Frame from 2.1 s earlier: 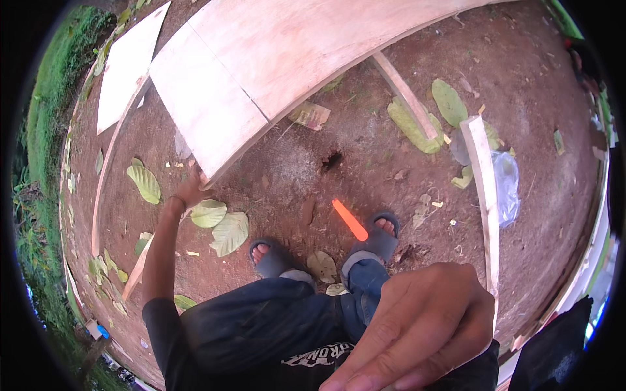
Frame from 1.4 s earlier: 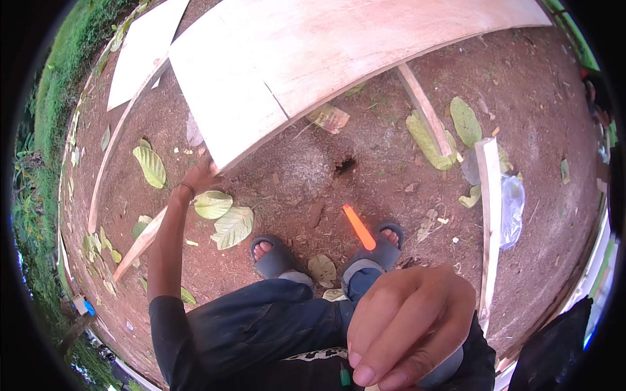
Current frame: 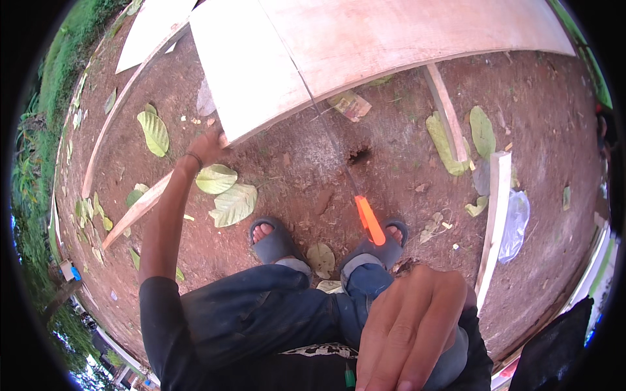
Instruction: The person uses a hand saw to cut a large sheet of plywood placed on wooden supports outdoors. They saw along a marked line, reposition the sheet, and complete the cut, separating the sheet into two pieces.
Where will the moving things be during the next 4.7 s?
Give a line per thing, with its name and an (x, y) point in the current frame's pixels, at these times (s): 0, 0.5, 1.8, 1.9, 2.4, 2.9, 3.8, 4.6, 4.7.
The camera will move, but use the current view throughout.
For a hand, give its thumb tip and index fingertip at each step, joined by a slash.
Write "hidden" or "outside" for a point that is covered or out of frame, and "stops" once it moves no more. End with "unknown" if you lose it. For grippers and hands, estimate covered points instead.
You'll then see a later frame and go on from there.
hand saw with orange handle: (353, 190) (353, 190) (339, 148) (338, 155) (349, 180) (360, 189) (357, 188) (347, 170) (330, 133)
large plywood sheet: (342, 41) (344, 41) (325, 41) (321, 44) (306, 48) stops
long wooden support beam: (146, 202) (147, 201) (161, 187) (162, 189) (165, 185) stops
left hand: (229, 152)/(225, 129) (231, 152)/(223, 129) (247, 140)/(220, 146) (246, 143)/(219, 152) (245, 145)/(216, 154) (246, 148)/(217, 157) (242, 146)/(215, 154) (241, 146)/(217, 150) (243, 142)/(221, 144)
right hand: (416, 384)/outside (442, 366)/(420, 355) (345, 191)/(351, 194) (340, 190)/(345, 193) (358, 230)/(360, 228) (361, 222)/(364, 225) (362, 231)/(364, 229) (353, 221)/(356, 219) (350, 207)/(352, 203)

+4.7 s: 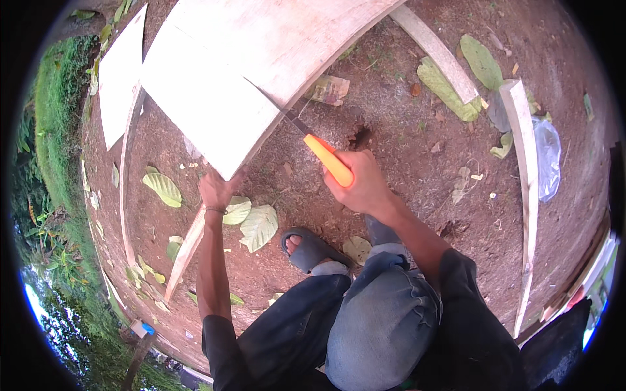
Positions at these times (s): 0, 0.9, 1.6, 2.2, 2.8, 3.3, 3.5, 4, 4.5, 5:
hand saw with orange handle: (308, 138) (353, 186) (313, 144) (340, 170) (327, 167) (349, 172) (351, 168) (358, 164) (342, 154) (348, 160)
large plywood sheet: (254, 51) (249, 53) (251, 52) (251, 64) (250, 61) (270, 52) (268, 49) (280, 34) (287, 24) (280, 25)
long wooden support beam: (194, 238) (193, 240) (194, 239) (195, 250) (192, 248) (190, 250) (189, 254) (193, 251) (190, 256) (187, 256)
left hand: (242, 168)/(224, 178) (241, 173)/(218, 185) (244, 173)/(223, 179) (248, 180)/(228, 187) (242, 180)/(231, 177) (249, 183)/(234, 190) (250, 181)/(231, 192) (249, 178)/(232, 185) (251, 181)/(235, 161) (200, 144)/(226, 140)
right hand: (358, 203)/(360, 198) (369, 226)/(369, 216) (347, 200)/(342, 186) (358, 218)/(363, 216) (350, 215)/(359, 209) (370, 211)/(374, 209) (372, 209)/(379, 209) (370, 205)/(375, 201) (357, 212)/(365, 203) (365, 209)/(376, 207)

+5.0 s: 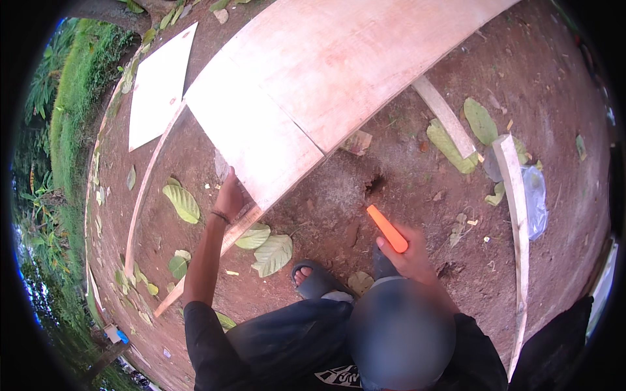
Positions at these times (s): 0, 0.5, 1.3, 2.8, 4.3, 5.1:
hand saw with orange handle: (366, 203) (358, 202) (386, 196) (386, 172) (379, 192) (383, 196)
large plywood sheet: (323, 78) (328, 77) (330, 74) (325, 56) (332, 73) (330, 81)
long wooden support beam: (227, 240) (227, 240) (227, 240) (227, 240) (227, 240) (206, 259)
left hand: (237, 167)/(258, 170) (238, 171)/(245, 175) (254, 164)/(261, 167) (265, 169)/(265, 193) (255, 167)/(252, 189) (276, 208)/(256, 202)
right hand: (380, 239)/(388, 239) (374, 240)/(378, 234) (405, 240)/(412, 232) (358, 91)/(351, 102) (383, 232)/(383, 198) (388, 236)/(389, 204)

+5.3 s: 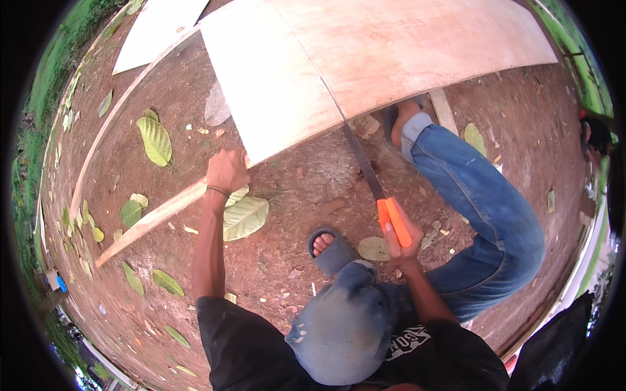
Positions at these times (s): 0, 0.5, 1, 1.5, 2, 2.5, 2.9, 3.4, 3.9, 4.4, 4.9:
hand saw with orange handle: (375, 186) (381, 165) (383, 163) (379, 185) (380, 153) (376, 184) (380, 137) (379, 118) (378, 185) (380, 131) (381, 184)
long wooden support beam: (168, 209) (165, 211) (165, 213) (165, 211) (165, 212) (166, 211) (163, 215) (163, 223) (167, 221) (167, 222) (170, 218)
left hand: (254, 168)/(240, 161) (254, 167)/(236, 162) (254, 169)/(237, 165) (257, 168)/(241, 161) (255, 169)/(238, 165) (258, 170)/(247, 158) (251, 172)/(241, 161) (247, 175)/(231, 170) (250, 178)/(237, 173) (250, 174)/(236, 172) (251, 176)/(241, 171)
right hand: (386, 226)/(393, 200) (392, 195)/(398, 165) (404, 194)/(406, 159) (389, 227)/(389, 212) (403, 181)/(413, 146) (389, 228)/(392, 211) (398, 146)/(402, 99) (397, 88)/(394, 65) (391, 228)/(394, 210) (400, 132)/(406, 83) (393, 230)/(397, 209)

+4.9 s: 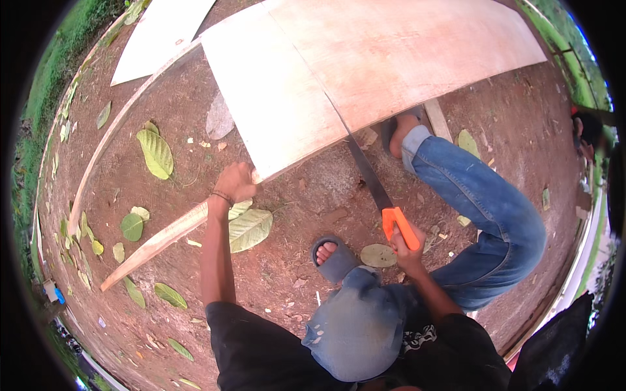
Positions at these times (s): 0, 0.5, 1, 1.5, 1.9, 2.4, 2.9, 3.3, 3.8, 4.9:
hand saw with orange handle: (378, 193) (388, 174) (373, 105) (347, 62) (322, 56) (385, 94) (393, 198) (394, 116) (346, 57) (426, 233)
large plywood sheet: (359, 68) (354, 70) (343, 67) (360, 68) (352, 72) (350, 71) (365, 71) (361, 59) (364, 71) (361, 66)
long wooden support beam: (172, 233) (171, 234) (166, 232) (167, 235) (172, 246) (175, 241) (177, 240) (173, 244) (177, 241) (173, 238)
left hand: (252, 190)/(242, 185) (252, 192)/(243, 185) (247, 186)/(235, 183) (244, 188)/(233, 186) (250, 198)/(240, 198) (256, 200)/(244, 197) (258, 196)/(247, 192) (259, 197)/(248, 194) (264, 198)/(250, 197) (252, 186)/(244, 181)
right hand: (393, 236)/(395, 216) (408, 209)/(420, 161) (378, 48)/(377, 48) outside outside (398, 20)/(393, 26) (403, 252)/(417, 229) (428, 69)/(402, 48) outside (444, 311)/(456, 276)

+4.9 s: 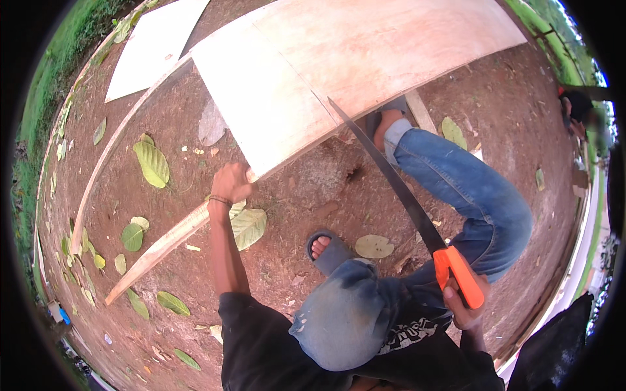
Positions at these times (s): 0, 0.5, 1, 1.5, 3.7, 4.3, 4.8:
hand saw with orange handle: (416, 213) (396, 222) (382, 210) (374, 212) (376, 207) (370, 200) (371, 201)
large plywood sheet: (342, 65) (330, 62) (310, 66) (301, 74) stops
long wooden support beam: (173, 239) (172, 229) (174, 227) stops
left hand: (247, 186)/(239, 182) (245, 180)/(237, 169) (245, 177)/(232, 170) (241, 180)/(227, 178) stops
right hand: (442, 291)/(451, 254) (422, 286)/(427, 256) (424, 246)/(407, 233) (408, 246)/(390, 235) (408, 235)/(398, 227) (398, 228)/(392, 225) (403, 228)/(387, 216)

